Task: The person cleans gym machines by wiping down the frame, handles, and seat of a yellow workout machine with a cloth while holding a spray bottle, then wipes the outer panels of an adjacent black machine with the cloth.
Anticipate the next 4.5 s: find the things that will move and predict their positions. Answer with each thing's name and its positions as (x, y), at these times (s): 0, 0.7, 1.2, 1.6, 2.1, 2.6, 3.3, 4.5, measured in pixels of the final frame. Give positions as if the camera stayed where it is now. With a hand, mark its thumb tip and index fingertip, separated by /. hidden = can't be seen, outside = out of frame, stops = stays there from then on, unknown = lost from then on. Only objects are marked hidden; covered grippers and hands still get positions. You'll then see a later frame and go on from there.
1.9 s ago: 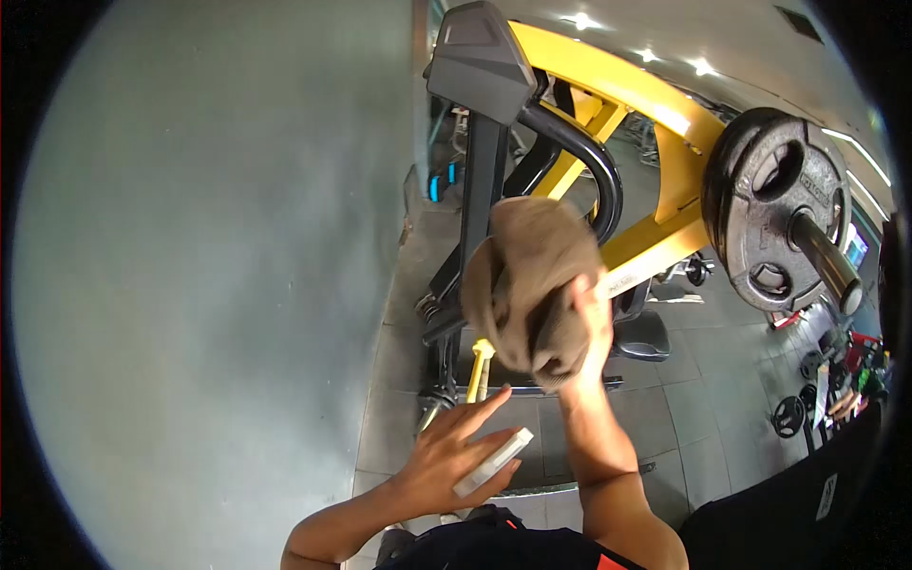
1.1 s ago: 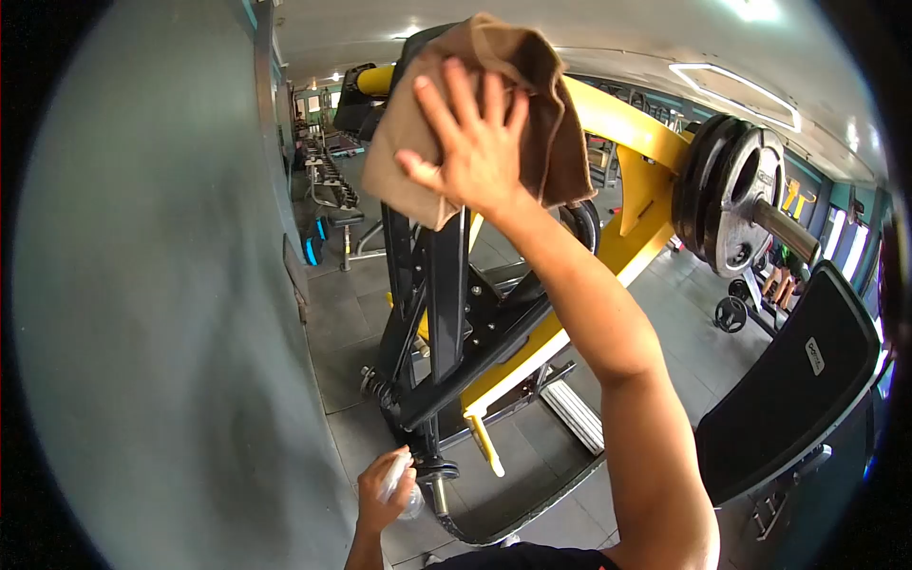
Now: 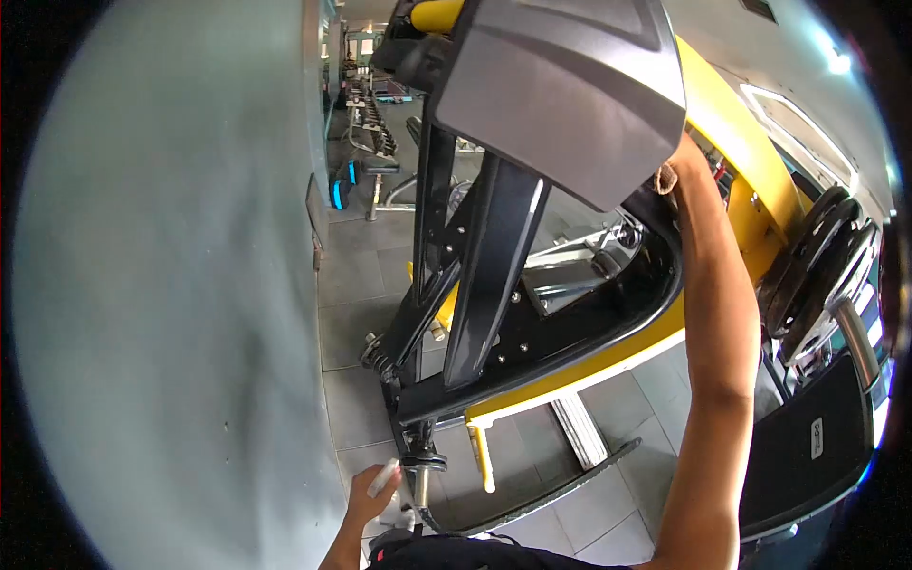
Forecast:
brown cleaning cloth: (665, 178) (668, 235) (637, 280) (535, 333) (533, 344) (593, 284) (494, 252) (645, 363)
clear spray bottle with white nozzle: (388, 490) (377, 494) (373, 485) (363, 485) (352, 485) (334, 467) (343, 474) (367, 468)
left hand: (399, 478)/(396, 471) (396, 480)/(395, 479) (388, 474)/(389, 473) (372, 470)/(373, 467) (360, 469)/(362, 467) (348, 460)/(348, 462) (355, 464)/(357, 463) (381, 455)/(381, 451)
right hand: (608, 124)/(606, 107) (665, 241)/(693, 213) (609, 273)/(607, 243) (508, 330)/(507, 319) (502, 339)/(503, 320) (522, 282)/(567, 264) (455, 277)/(500, 235) (654, 372)/(677, 358)

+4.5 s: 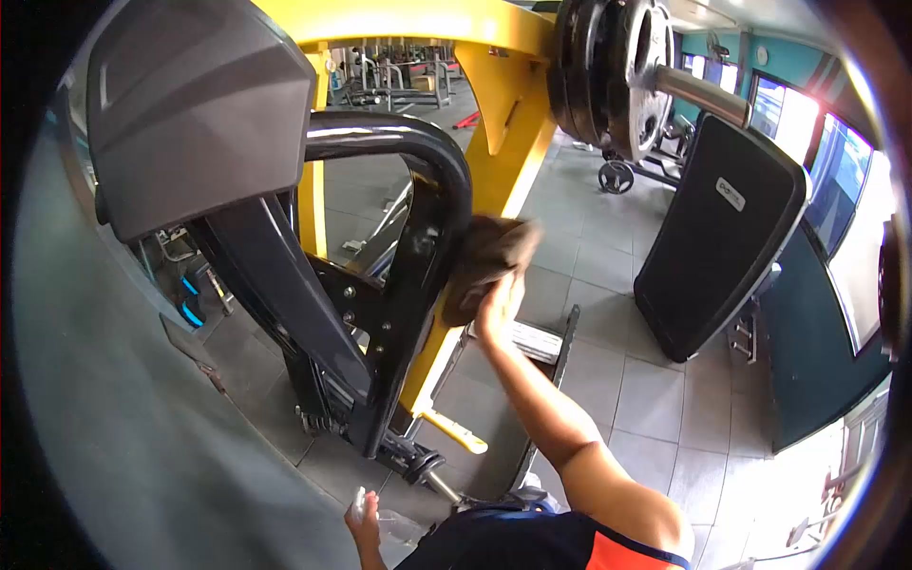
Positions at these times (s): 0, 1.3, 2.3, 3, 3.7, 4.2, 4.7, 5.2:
brown cleaning cloth: (487, 261) (444, 330) (487, 308) (527, 185) (453, 378) (385, 329) (373, 430) (359, 441)
clear spray bottle with white nozzle: (373, 516) (425, 530) (402, 519) (436, 511) (410, 538) (373, 554) outside (384, 569)
left hand: (372, 497)/(370, 493) (414, 513)/(413, 511) (403, 502)/(401, 500) (426, 492)/(423, 491) (398, 521)/(396, 519) (367, 542)/(368, 540) (372, 563)/(371, 562) (364, 557)/(367, 556)
right hand: (500, 262)/(517, 233) (425, 361)/(426, 338) (500, 310)/(497, 293) (531, 195)/(512, 188) (472, 369)/(464, 369) (386, 366)/(379, 350) (387, 451)/(373, 439) (380, 446)/(360, 438)

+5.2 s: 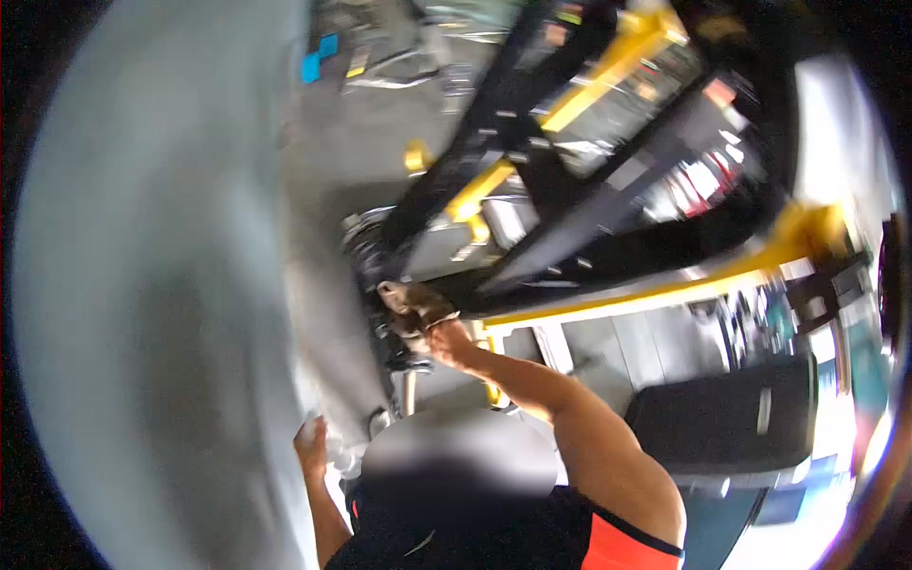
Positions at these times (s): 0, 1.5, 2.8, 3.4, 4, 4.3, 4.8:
brown cleaning cloth: (413, 309) hidden hidden (767, 224) (531, 298) (648, 306) (493, 237)
clear spray bottle with white nozzle: (328, 445) (331, 410) (337, 400) (349, 423) (360, 428) (347, 422) (333, 431)
left hand: (322, 420)/(321, 418) (329, 379)/(328, 383) (340, 367)/(339, 365) (354, 392)/(352, 388) (367, 398)/(364, 393) (348, 390)/(346, 388) (330, 405)/(329, 401)

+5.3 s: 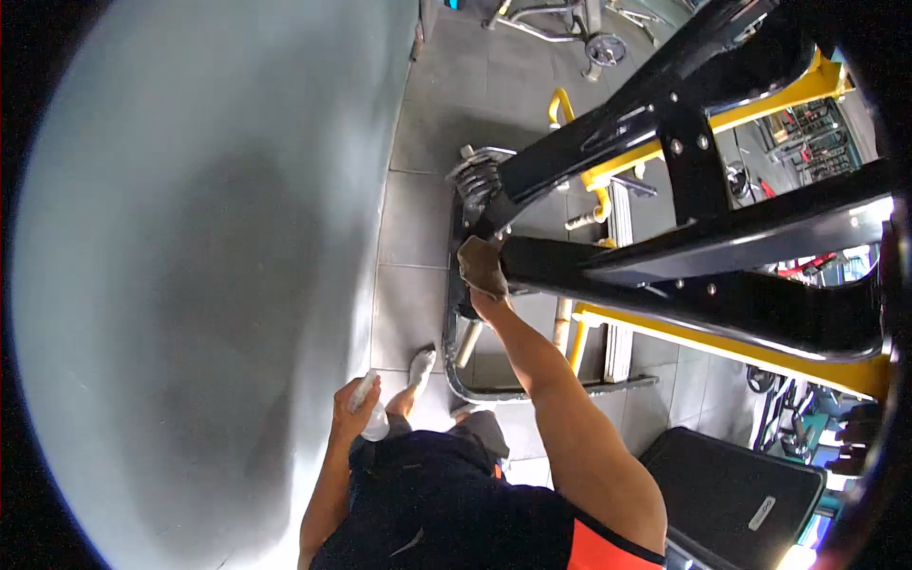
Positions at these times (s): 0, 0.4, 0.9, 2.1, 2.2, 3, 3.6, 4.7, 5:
brown cleaning cloth: (482, 266) (531, 318) (556, 313) (715, 174) (705, 159) (704, 166) (727, 294) outside outside
clear spray bottle with white nozzle: (370, 410) (380, 397) (404, 415) (392, 366) (395, 367) (391, 364) (390, 355) outside outside
left hand: (378, 387)/(377, 382) (388, 378)/(388, 371) (415, 391)/(413, 384) (403, 341)/(400, 345) (403, 341)/(401, 345) (402, 340)/(399, 342) (418, 330)/(411, 331) outside outside
right hand: (465, 270)/(466, 251) (564, 305)/(549, 294) (595, 304)/(584, 289) (694, 164)/(707, 144) (709, 144)/(711, 136) (679, 196)/(682, 167) (705, 347)/(706, 342) outside/(621, 565) outside

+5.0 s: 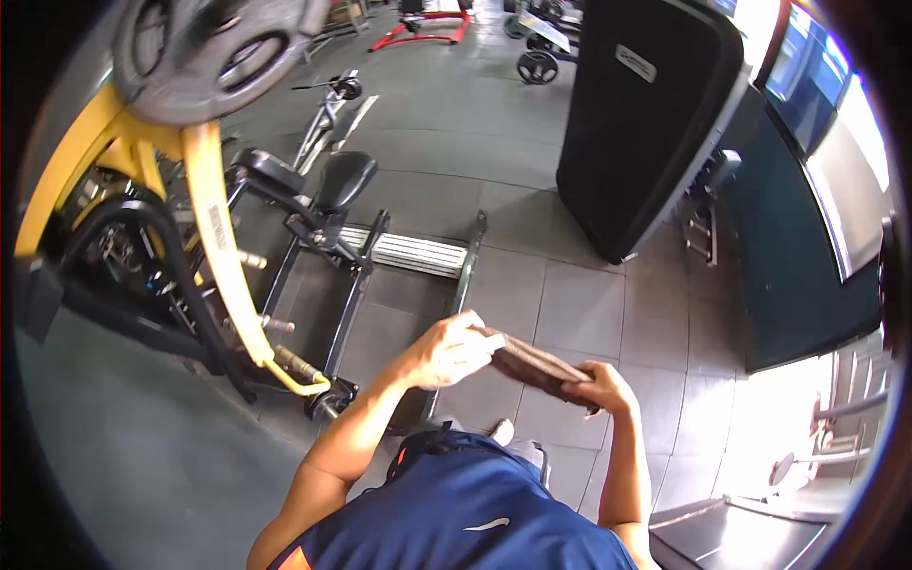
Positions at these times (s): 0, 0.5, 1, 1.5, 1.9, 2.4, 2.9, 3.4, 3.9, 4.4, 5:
brown cleaning cloth: (539, 369) (581, 236) (580, 111) (526, 55) (482, 33) (414, 33) (341, 71) (279, 81) (231, 118) (183, 155) (160, 236)
clear spray bottle with white nozzle: (470, 351) (525, 206) (560, 117) (506, 55) (467, 34) (401, 35) (351, 74) (275, 87) (237, 126) (199, 156) (149, 223)
left hand: (485, 361)/(497, 347) (545, 201)/(549, 190) (569, 120)/(574, 122) (512, 57)/(513, 54) (469, 35)/(471, 34) (403, 31)/(406, 38) (345, 70)/(343, 78) (268, 83)/(267, 89) (229, 127)/(226, 134) (194, 157)/(193, 161) (144, 223)/(143, 227)
right hand: (567, 389)/(575, 374) (620, 250)/(614, 260) (584, 110)/(584, 112) (520, 50)/(518, 52) (496, 36)/(496, 35) (420, 34)/(417, 32) (350, 66)/(344, 69) (286, 77)/(279, 87) (232, 112)/(230, 118) (183, 152)/(181, 158) (153, 232)/(156, 239)

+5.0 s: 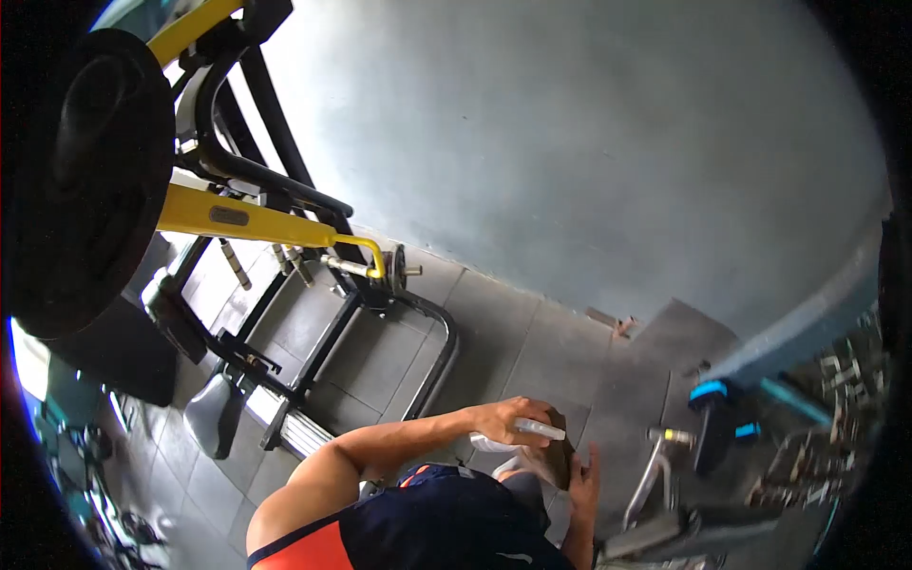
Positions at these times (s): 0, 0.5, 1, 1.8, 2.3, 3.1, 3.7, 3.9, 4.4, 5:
brown cleaning cloth: (549, 449) (560, 265) (338, 24) (211, 50) (190, 131) (143, 185) (160, 176) (191, 184) (276, 224) (208, 148)
clear spray bottle with white nozzle: (510, 437) (478, 286) (408, 308) (425, 343) (426, 325) (453, 326) (472, 356) (467, 366) (464, 364) (436, 357)
left hand: (545, 444)/(555, 434) (467, 261)/(464, 255) (350, 309)/(372, 302) (397, 364)/(394, 359) (410, 330)/(405, 334) (442, 343)/(438, 351) (450, 378)/(447, 381) (445, 389)/(441, 389) (448, 387)/(445, 389) (410, 368)/(410, 375)
right hand: (573, 456)/(582, 450) (569, 227)/(556, 237) (316, 64)/(314, 48) (182, 92)/(186, 83) (179, 160)/(170, 149) (145, 195)/(133, 194) (144, 144)/(130, 169) (180, 208)/(168, 186) (284, 237)/(269, 224) (205, 143)/(196, 160)

